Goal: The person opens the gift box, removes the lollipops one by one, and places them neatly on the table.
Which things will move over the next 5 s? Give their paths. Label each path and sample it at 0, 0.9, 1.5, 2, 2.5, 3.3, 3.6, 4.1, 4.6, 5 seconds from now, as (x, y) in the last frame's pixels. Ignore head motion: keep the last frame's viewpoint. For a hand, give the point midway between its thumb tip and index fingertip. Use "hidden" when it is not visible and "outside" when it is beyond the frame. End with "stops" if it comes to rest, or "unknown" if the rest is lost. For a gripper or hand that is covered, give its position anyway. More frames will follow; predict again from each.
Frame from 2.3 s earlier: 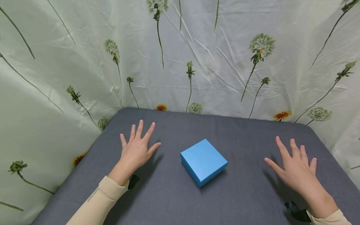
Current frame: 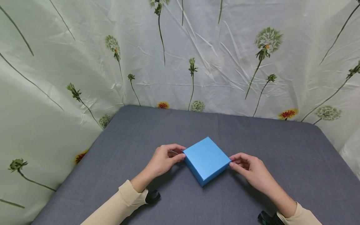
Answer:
blue gift box lid: (206, 158) (209, 155) (209, 150) (201, 144) (188, 139) (167, 139) (158, 139) (149, 142) (143, 149) (144, 154)
left hand: (184, 155) (186, 152) (185, 147) (175, 141) (161, 137) (139, 136) (132, 137) (122, 139) (119, 144) (121, 147)
right hand: (228, 164) (231, 160) (232, 153) (226, 146) (214, 141) (192, 149) (183, 151) (173, 154) (164, 161) (162, 165)

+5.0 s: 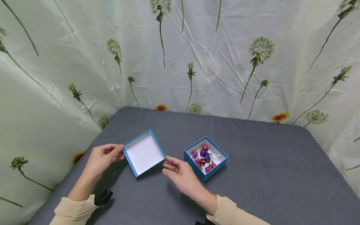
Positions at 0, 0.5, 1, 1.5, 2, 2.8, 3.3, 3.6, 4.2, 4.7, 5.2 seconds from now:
left hand: (121, 147) (123, 153) (123, 155) (121, 150) (156, 148) (184, 150) (188, 150) stops
right hand: (162, 164) (161, 166) (161, 166) (161, 172) (186, 163) (208, 146) (200, 152) (198, 155) (194, 160) (204, 154) (214, 153)

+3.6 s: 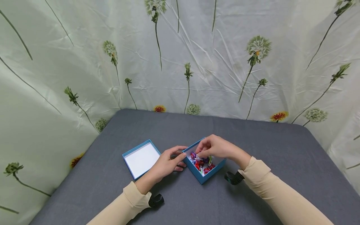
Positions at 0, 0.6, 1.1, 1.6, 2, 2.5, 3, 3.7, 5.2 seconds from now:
purple lollipop: (206, 161) (206, 161) (206, 161) (207, 158) (206, 155) (215, 147) (226, 144) (238, 145) (247, 159)
right hand: (196, 157) (193, 161) (202, 155) (212, 154) (217, 155) (227, 151) (238, 151) (247, 154) (250, 174)

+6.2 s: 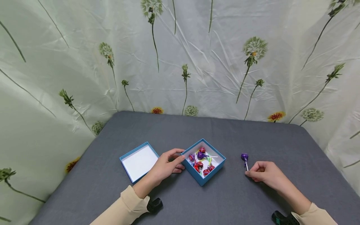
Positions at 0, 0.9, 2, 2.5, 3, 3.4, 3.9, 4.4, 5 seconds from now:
right hand: (249, 176) (249, 176) (240, 154) (218, 146) (201, 149) (196, 153) (194, 157) (195, 158) (198, 155)

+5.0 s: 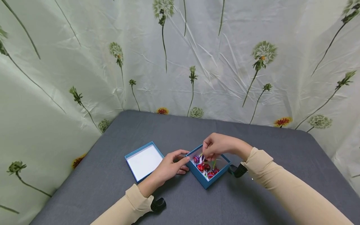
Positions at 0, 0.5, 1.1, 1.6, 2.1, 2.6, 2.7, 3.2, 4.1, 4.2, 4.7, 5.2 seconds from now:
red lollipop: (202, 166) (202, 158) (208, 152) (216, 153) (231, 151) (244, 150) (247, 151) (257, 153) (265, 159) (265, 160) (261, 164) (261, 166)
right hand: (204, 157) (210, 154) (218, 151) (228, 153) (245, 154) (262, 156) (264, 157) (273, 160) (275, 167) (273, 168) (268, 177) (265, 182)

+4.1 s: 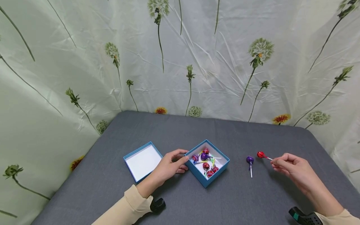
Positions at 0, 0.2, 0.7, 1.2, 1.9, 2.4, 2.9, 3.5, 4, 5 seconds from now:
red lollipop: (263, 156) (263, 158) (260, 162) (260, 164) (259, 165) stops
right hand: (274, 164) (272, 166) (266, 174) (264, 179) (262, 181) (262, 182) (262, 182) (262, 182) (262, 182) (259, 164)

